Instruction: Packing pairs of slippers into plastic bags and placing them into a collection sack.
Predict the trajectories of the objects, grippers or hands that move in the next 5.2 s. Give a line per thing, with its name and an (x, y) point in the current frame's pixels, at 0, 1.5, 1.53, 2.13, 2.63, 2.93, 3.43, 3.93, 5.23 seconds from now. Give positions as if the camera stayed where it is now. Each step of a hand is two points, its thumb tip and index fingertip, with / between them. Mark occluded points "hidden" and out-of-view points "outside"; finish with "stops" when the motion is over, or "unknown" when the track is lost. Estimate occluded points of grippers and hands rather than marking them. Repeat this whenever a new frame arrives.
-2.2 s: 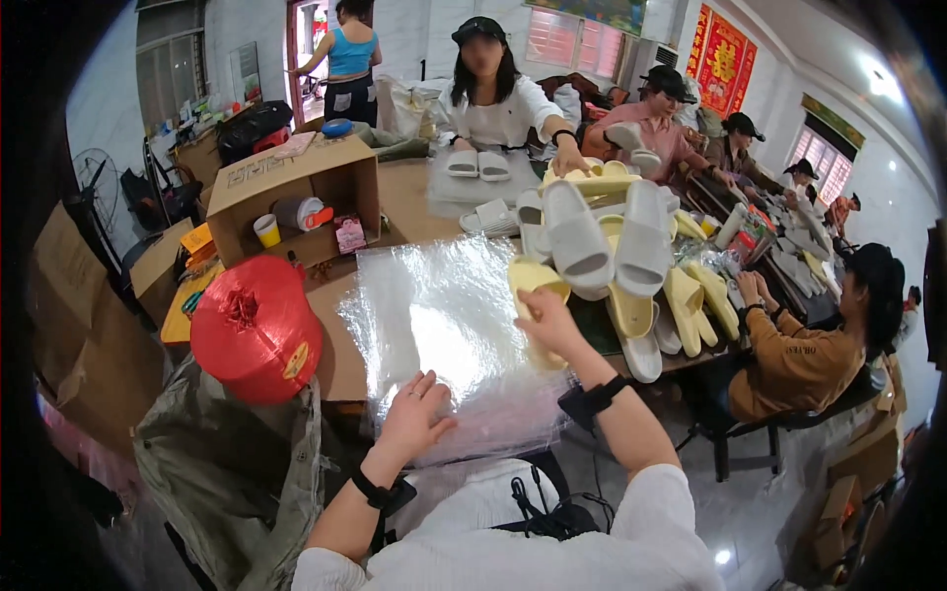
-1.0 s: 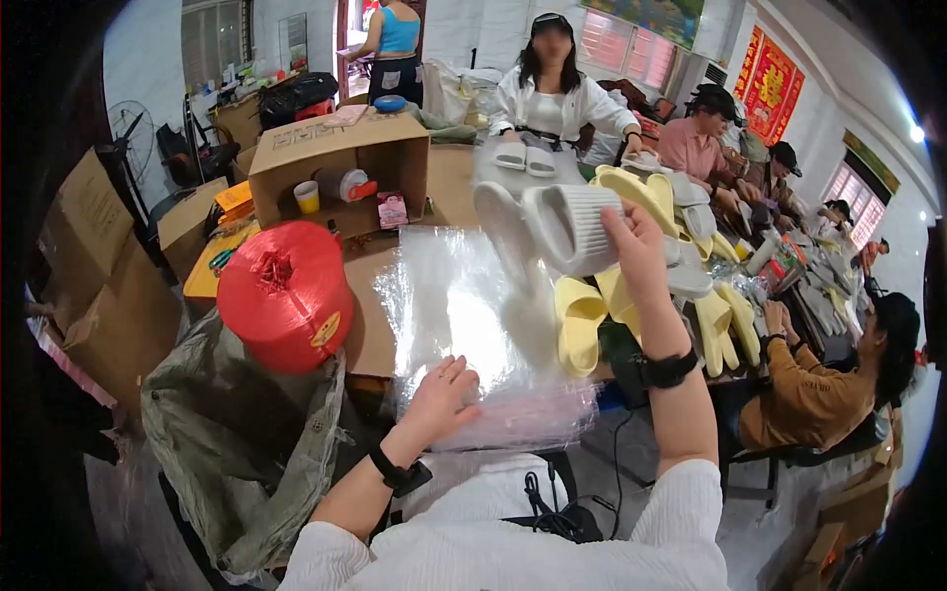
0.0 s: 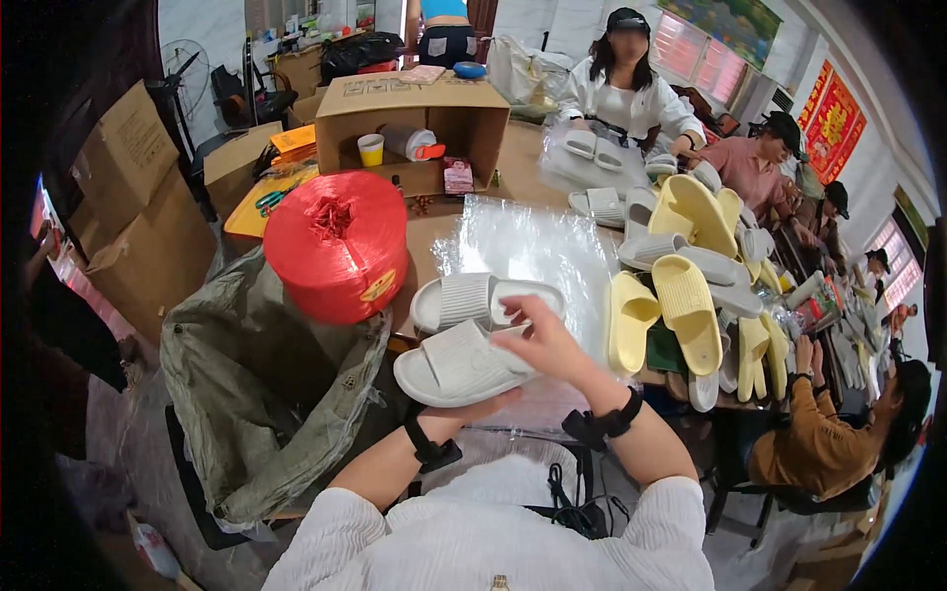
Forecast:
gray slipper: (462, 365) (606, 333) (614, 314) (691, 413) (601, 440) (576, 434) (574, 449) (647, 459) (575, 449)
gray slipper: (481, 301) (606, 289) (622, 271) (726, 396) (642, 389) (632, 395) (628, 408) (685, 420) (634, 403)
clear plastic bag: (525, 273) (525, 273) (525, 273) (525, 273) (525, 273) (536, 301) (538, 303) (535, 311) (538, 303)
left hand: (521, 388)/(524, 356) (509, 399)/(521, 357) (508, 398)/(521, 357) (527, 402)/(539, 352) (545, 349)/(551, 334) (548, 345)/(556, 339) (544, 352)/(549, 341) (531, 347)/(537, 341) (538, 347)/(543, 345)
right hand: (497, 338)/(500, 305) (616, 301)/(620, 314) (627, 298)/(628, 313) (689, 413)/(692, 398) (631, 430)/(627, 410) (604, 419)/(613, 414) (608, 440)/(615, 434) (669, 451)/(670, 432) (615, 442)/(621, 435)

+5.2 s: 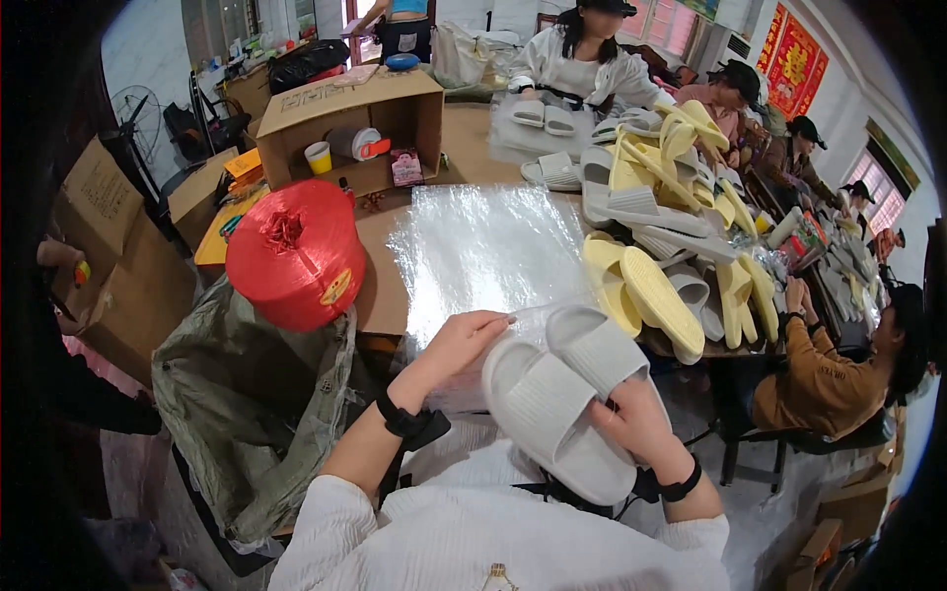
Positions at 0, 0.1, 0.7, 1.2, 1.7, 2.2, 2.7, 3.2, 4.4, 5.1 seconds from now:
gray slipper: (552, 420) (559, 409) (527, 347) (486, 273) (467, 286) (467, 286) (473, 287) (481, 299) (210, 300) (229, 397)
gray slipper: (607, 365) (616, 358) (584, 315) (544, 269) (525, 285) (525, 285) (536, 284) (536, 293) (286, 302) (274, 423)
clear plastic bag: (496, 278) (495, 277) (505, 283) (508, 286) (494, 298) (503, 297) (507, 297) (502, 292) (248, 310) (252, 417)
left hand: (500, 322)/(507, 320) (504, 329)/(513, 320) (531, 352)/(552, 333) (535, 382)/(559, 366) (416, 342)/(408, 352) (441, 380)/(442, 381) (417, 349)/(419, 346) (457, 387)/(450, 378) (228, 397)/(216, 363) (220, 433)/(214, 418)
right hand: (592, 407)/(600, 399) (591, 395)/(604, 394) (559, 334)/(571, 338) (509, 269)/(524, 278) (545, 430)/(538, 405) (595, 357)/(591, 360) (618, 325)/(610, 322) (565, 336)/(576, 320) (541, 374)/(548, 342) (544, 371)/(550, 343)

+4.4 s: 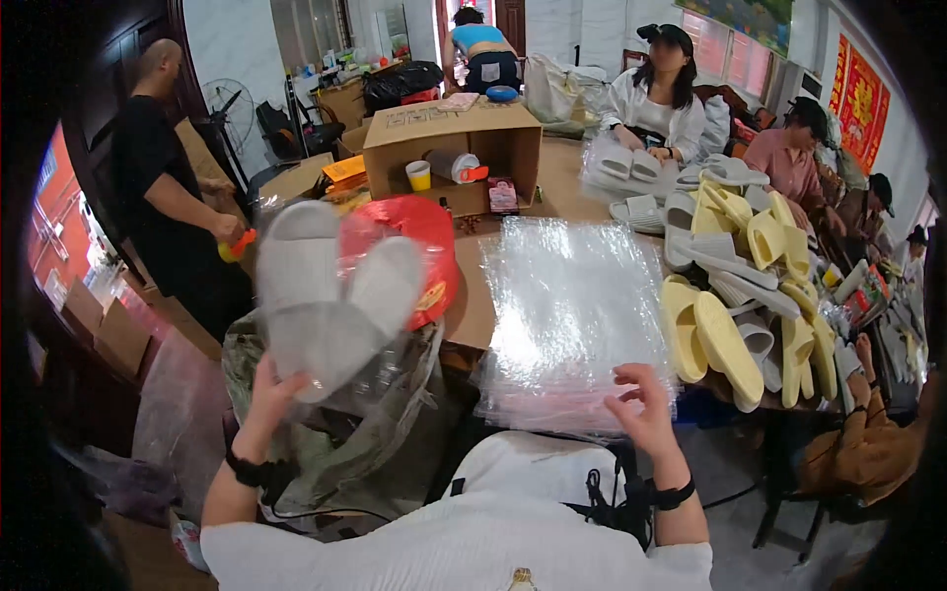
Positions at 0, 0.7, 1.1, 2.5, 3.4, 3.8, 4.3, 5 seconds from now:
gray slipper: (300, 288) (298, 380) hidden hidden hidden hidden hidden hidden
gray slipper: (377, 303) (339, 412) hidden hidden hidden hidden hidden hidden
yellow slipper: (682, 328) (682, 328) (682, 328) (682, 328) (682, 328) (682, 328) (563, 323) (559, 332)
yellow slipper: (728, 347) (728, 347) (728, 347) (728, 347) (719, 337) (745, 279) (657, 274) (606, 307)
clear plastic bag: (340, 303) (318, 401) hidden hidden hidden hidden hidden hidden
left hand: (304, 377)/(298, 345) (283, 409)/(279, 396) (497, 270)/(494, 256) (510, 202)/(512, 184) (581, 373)/(584, 339) stops
right hand: (608, 402)/(618, 373) (610, 402)/(619, 376) (620, 388)/(624, 369) (628, 390)/(631, 385) (725, 379)/(740, 352) (766, 312)/(775, 295) (683, 277)/(688, 267) (579, 327)/(604, 311)

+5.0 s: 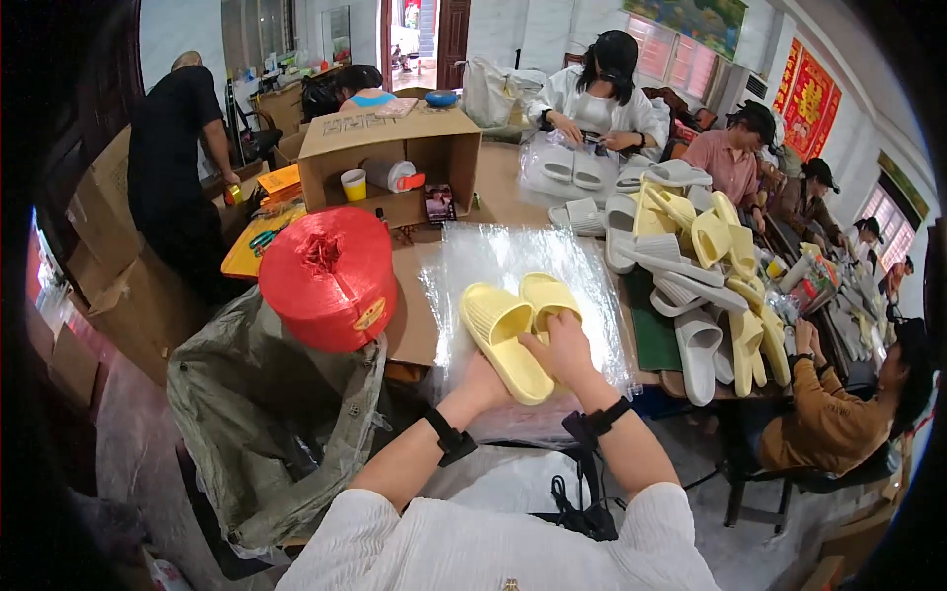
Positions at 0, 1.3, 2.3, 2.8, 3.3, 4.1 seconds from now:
yellow slipper: (505, 341) (658, 421) (634, 435) (572, 445) (537, 385) (495, 320)
yellow slipper: (550, 313) (695, 394) (676, 401) (616, 399) (587, 356) (549, 329)
left hand: (536, 379)/(531, 345) (519, 391)/(522, 347) (514, 353)/(517, 349) (532, 363)/(537, 355) (567, 404)/(583, 381) (481, 398)/(483, 357)
right hand: (525, 335)/(549, 317) (681, 421)/(686, 419) (658, 431)/(666, 420) (606, 437)/(607, 419) (571, 383)/(578, 383) (556, 421)/(554, 403)

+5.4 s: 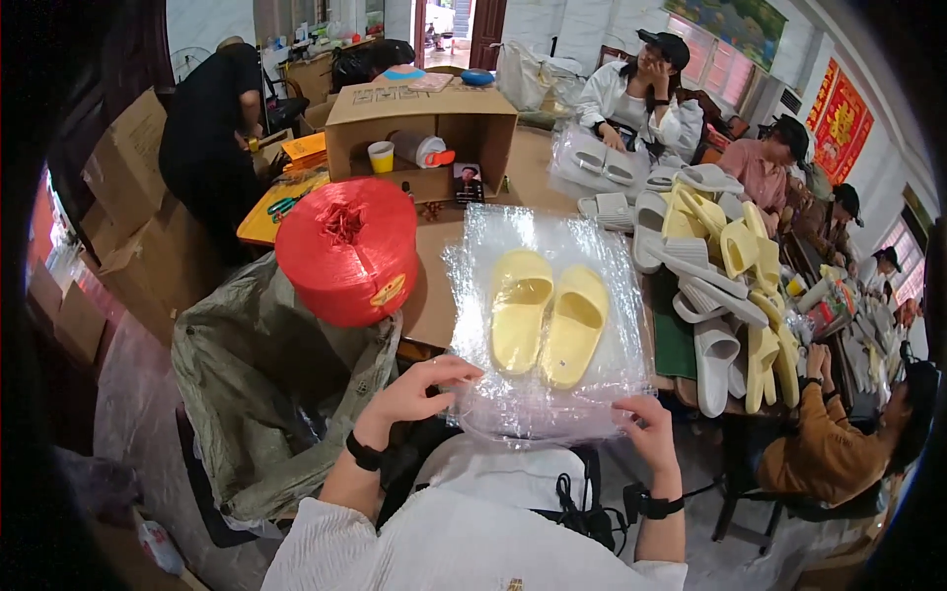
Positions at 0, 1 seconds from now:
left hand: (460, 406)/(484, 375) (473, 344)/(473, 352)
right hand: (624, 421)/(618, 404) (632, 362)/(631, 365)

